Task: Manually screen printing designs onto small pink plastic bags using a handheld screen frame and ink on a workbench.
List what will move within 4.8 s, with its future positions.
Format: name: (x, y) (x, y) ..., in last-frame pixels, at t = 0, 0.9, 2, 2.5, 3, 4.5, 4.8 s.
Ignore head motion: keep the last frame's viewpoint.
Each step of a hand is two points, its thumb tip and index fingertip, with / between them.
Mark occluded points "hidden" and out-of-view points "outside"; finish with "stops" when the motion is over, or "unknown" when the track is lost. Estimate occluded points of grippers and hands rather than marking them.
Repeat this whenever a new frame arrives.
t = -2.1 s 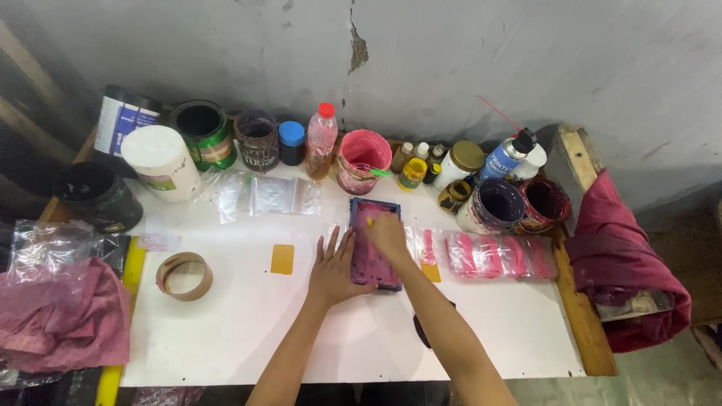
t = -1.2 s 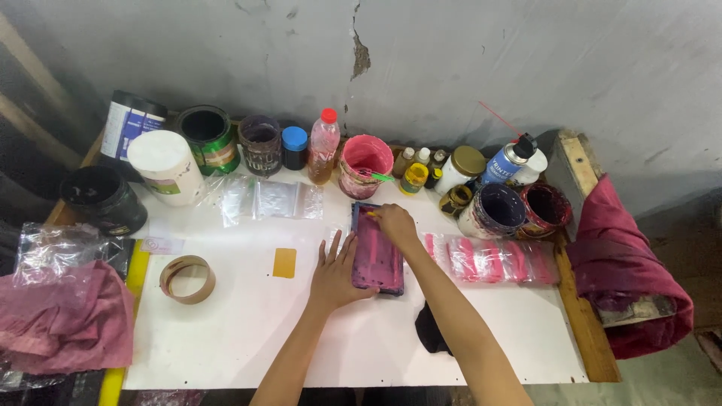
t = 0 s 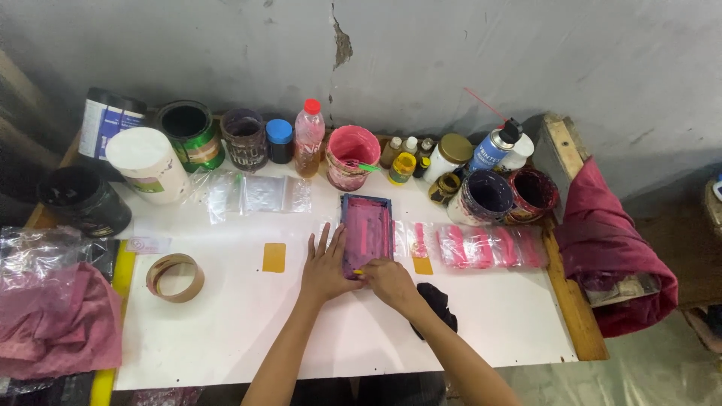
small blue screen printing frame with pink ink: (367, 238) (367, 239) (325, 237) (338, 239) stops
small yellow squeegee: (360, 272) (406, 264) (406, 264) (406, 264) (406, 264) (325, 266) (307, 256)
left hand: (366, 284)/(347, 231) (353, 250)/(338, 243) (300, 251)/(295, 247) (316, 250)/(310, 246) (313, 250)/(306, 245) (340, 290)/(312, 238) (346, 287)/(311, 239)
right hand: (367, 276)/(362, 275) (399, 257)/(406, 245) (401, 260)/(407, 250) (401, 260)/(411, 249) (399, 259)/(409, 245) (335, 279)/(335, 272) (333, 272)/(334, 272)

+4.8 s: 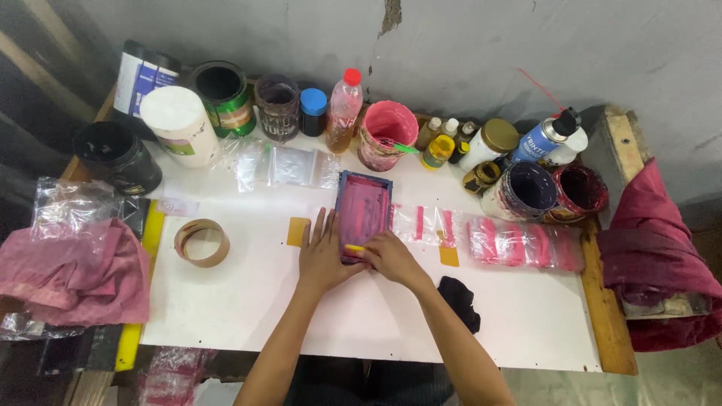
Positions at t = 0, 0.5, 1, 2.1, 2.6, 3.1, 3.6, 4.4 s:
small yellow squeegee: (357, 248) (364, 232) (394, 196) (336, 245) (356, 193) (352, 228) (351, 227) (336, 210)
right hand: (357, 253)/(358, 252) (373, 238)/(373, 236) (405, 198)/(406, 194) (361, 252)/(357, 246) (373, 192)/(374, 193) (372, 234)/(371, 231) (368, 229)/(371, 231) (360, 206)/(375, 209)

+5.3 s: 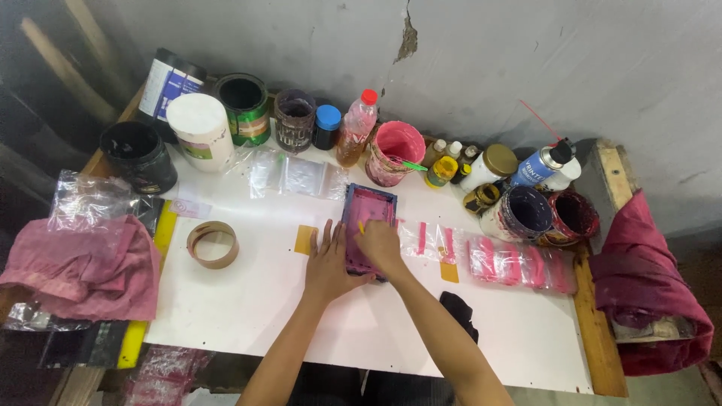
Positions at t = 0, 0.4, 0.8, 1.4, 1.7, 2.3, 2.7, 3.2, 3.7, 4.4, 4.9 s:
small yellow squeegee: (362, 228) (360, 225) (373, 202) (362, 241) (361, 262) (373, 210) (367, 245) (375, 228) (353, 236) (372, 208) (357, 231)
right hand: (360, 233)/(367, 238) (355, 233)/(364, 238) (379, 204)/(375, 205) (371, 245)/(363, 239) (369, 266)/(363, 260) (377, 213)/(372, 211) (377, 254)/(370, 248) (376, 236)/(377, 239) (356, 247)/(362, 246) (371, 215)/(371, 214) (364, 235)/(358, 231)

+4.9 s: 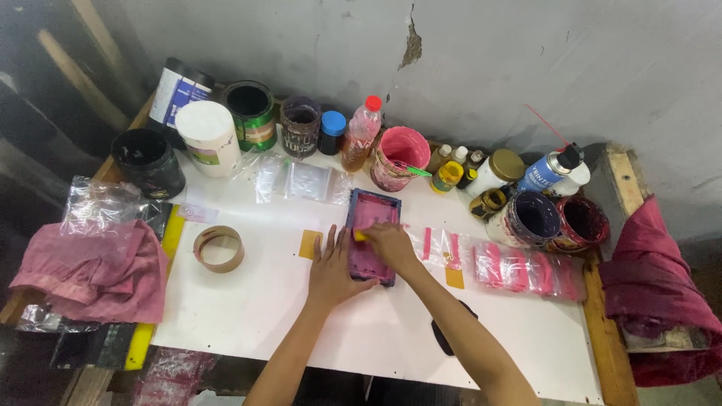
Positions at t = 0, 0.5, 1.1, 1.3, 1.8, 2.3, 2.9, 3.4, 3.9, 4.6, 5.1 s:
small yellow squeegee: (361, 236) (381, 248) (382, 211) (375, 204) (363, 246) (375, 208) (363, 263) (366, 198) (360, 242) (370, 244) (370, 244)
left hand: (379, 285)/(349, 230) (380, 285)/(350, 231) (378, 287)/(350, 232) (377, 287)/(349, 232) (376, 286)/(349, 231) (378, 286)/(350, 232) (379, 284)/(349, 232) (379, 287)/(349, 231) (376, 285)/(349, 231) (363, 248)/(344, 216) (352, 231)/(357, 211)
right hand: (368, 239)/(362, 236) (393, 242)/(376, 244) (387, 213)/(375, 210) (382, 210)/(377, 209) (368, 253)/(363, 248) (379, 211)/(374, 208) (367, 270)/(361, 264) (367, 203)/(364, 201) (367, 244)/(359, 243) (373, 245)/(369, 242) (373, 247)/(368, 244)

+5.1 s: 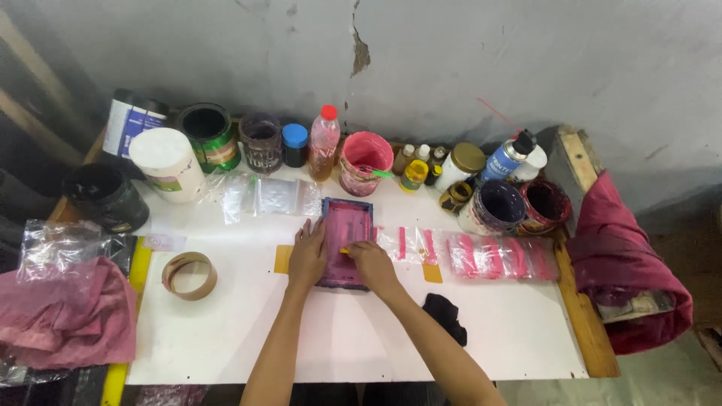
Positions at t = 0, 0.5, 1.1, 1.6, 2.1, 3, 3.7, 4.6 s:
small yellow squeegee: (345, 250) (348, 208) (347, 244) (353, 236) (342, 228) (350, 217) (347, 236) (340, 233)
right hand: (349, 253)/(343, 251) (354, 210)/(349, 210) (355, 247)/(348, 245) (359, 242)/(353, 240) (348, 233)/(343, 231) (351, 220)/(355, 225) (342, 238)/(351, 245) (346, 236)/(340, 229)

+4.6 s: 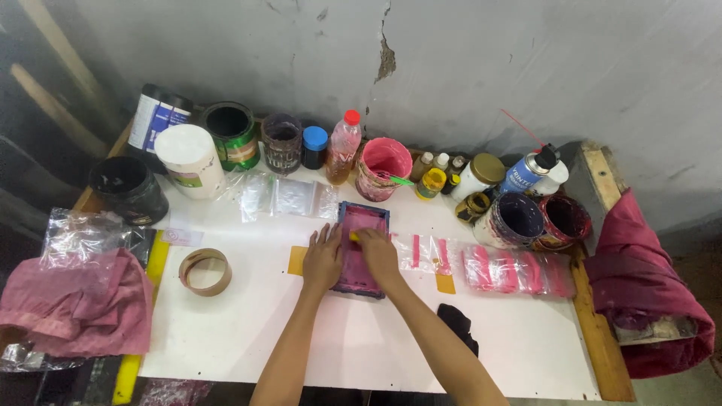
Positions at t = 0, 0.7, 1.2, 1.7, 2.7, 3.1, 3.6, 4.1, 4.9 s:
small yellow squeegee: (354, 237) (369, 215) (362, 243) (365, 235) (351, 229) (351, 229) (351, 276) (367, 219) (363, 264)
right hand: (360, 241)/(354, 233) (371, 216)/(367, 213) (367, 251)/(365, 244) (363, 236)/(367, 240) (358, 229)/(351, 231) (354, 231)/(351, 227) (355, 279)/(351, 272) (369, 221)/(365, 219) (360, 264)/(367, 271)

